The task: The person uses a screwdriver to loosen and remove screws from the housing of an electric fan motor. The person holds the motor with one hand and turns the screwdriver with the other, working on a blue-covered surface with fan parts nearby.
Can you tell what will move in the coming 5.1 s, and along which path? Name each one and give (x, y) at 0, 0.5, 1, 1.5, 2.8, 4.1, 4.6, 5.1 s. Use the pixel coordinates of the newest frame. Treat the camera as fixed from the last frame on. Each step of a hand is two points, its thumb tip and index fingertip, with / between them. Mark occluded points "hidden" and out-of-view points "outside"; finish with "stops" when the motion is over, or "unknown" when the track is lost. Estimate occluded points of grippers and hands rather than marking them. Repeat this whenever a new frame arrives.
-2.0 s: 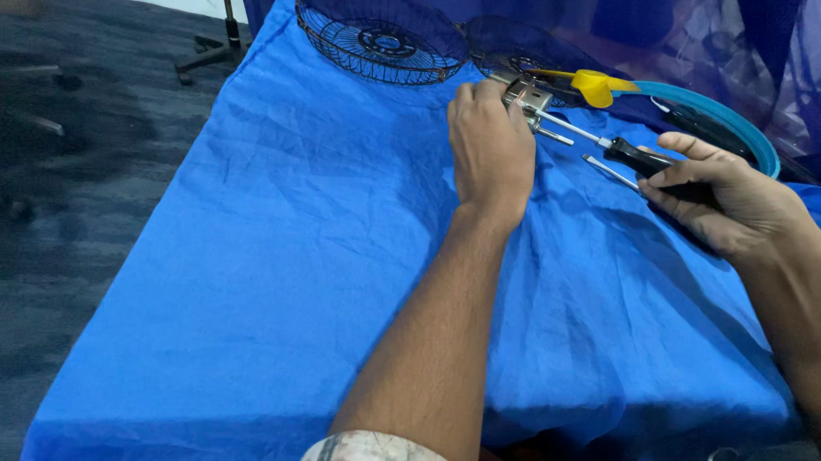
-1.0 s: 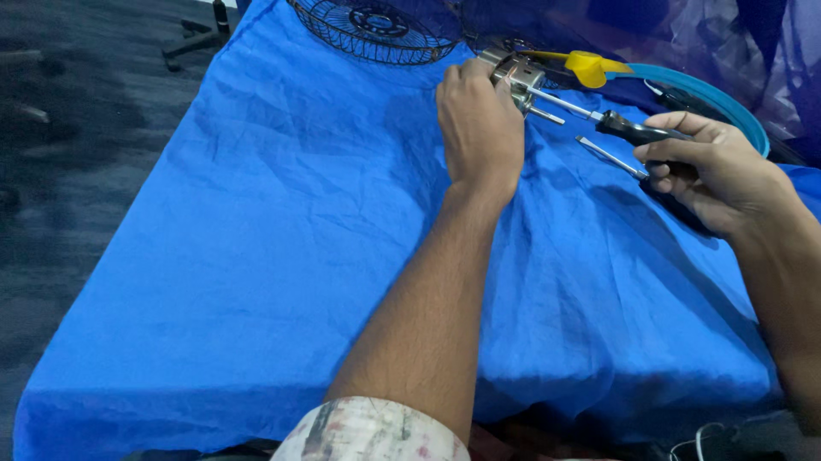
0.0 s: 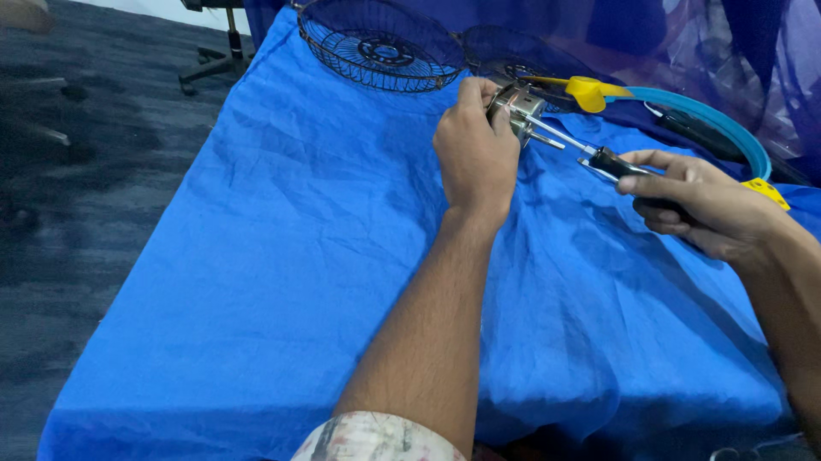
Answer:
left hand: (504, 108)/(492, 89) (505, 107)/(493, 92) (502, 109)/(493, 97) (501, 110)/(491, 99) (506, 111)/(499, 106) stops
right hand: (622, 186)/(612, 173) (630, 171)/(631, 177) (650, 156)/(643, 174) (626, 166)/(619, 194) (628, 189)/(626, 171) (645, 170)/(640, 174) (640, 154)/(626, 181) (642, 171)/(621, 169)

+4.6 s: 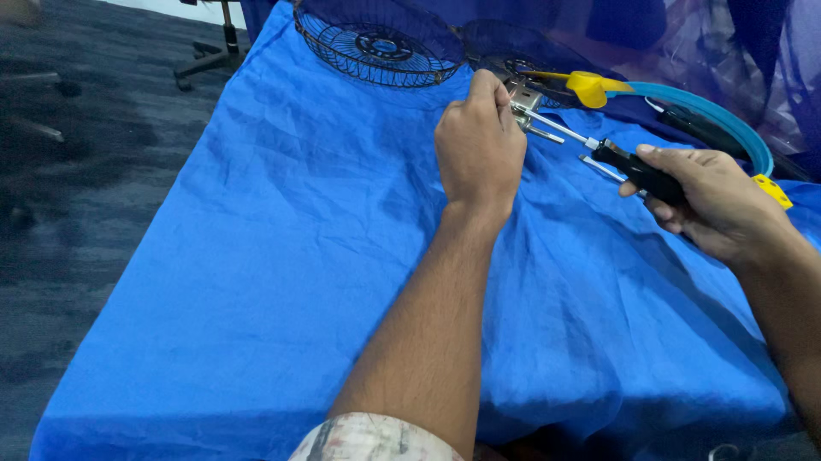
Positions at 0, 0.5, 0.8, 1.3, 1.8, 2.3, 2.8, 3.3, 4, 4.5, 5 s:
metal fan motor: (518, 104) (516, 107) (517, 108) (510, 104) (512, 101) (512, 103) (509, 102) (510, 100) (510, 105) (507, 97) (500, 100)
long black-handled screwdriver: (607, 151) (604, 155) (605, 153) (606, 142) (602, 146) (599, 147) (597, 146) (599, 144) (599, 146) (596, 137) (594, 138)
left hand: (507, 102)/(500, 99) (502, 106)/(501, 102) (501, 106)/(502, 101) (496, 106)/(501, 99) (499, 103)/(499, 95) (496, 100)/(493, 94) (491, 110)/(494, 100) (493, 105)/(492, 99) (500, 96)/(480, 97) (497, 95)/(476, 89) (501, 95)/(470, 81)
right hand: (641, 150)/(627, 178) (644, 168)/(622, 166) (639, 154)/(625, 175) (664, 146)/(643, 154) (638, 171)/(634, 151) (644, 172)/(632, 169) (643, 148)/(634, 162) (650, 143)/(635, 164) (647, 164)/(634, 158) (649, 152)/(643, 142) (640, 153)/(637, 143)

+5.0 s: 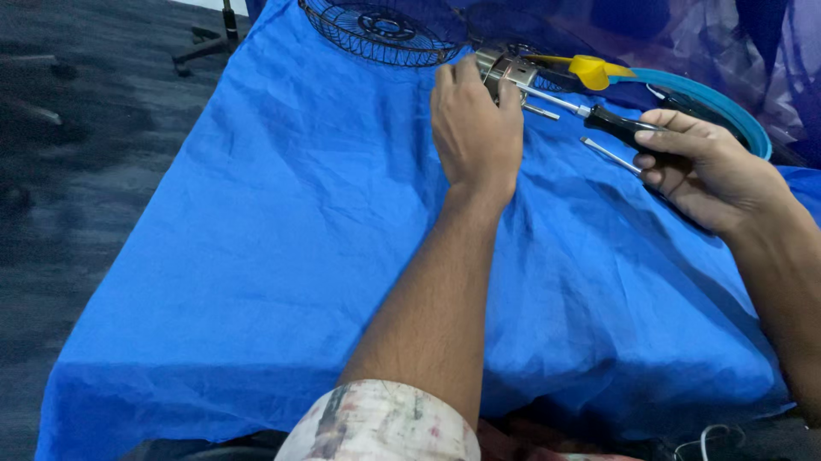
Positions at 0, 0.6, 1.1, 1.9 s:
long black-handled screwdriver: (599, 119) (601, 116) (608, 110) (615, 107)
left hand: (507, 72)/(476, 57) (501, 80)/(491, 75) (507, 80)/(489, 75) (514, 76)/(494, 82)
right hand: (645, 135)/(642, 124) (656, 118)/(649, 138) (687, 101)/(687, 98) (687, 115)/(717, 95)

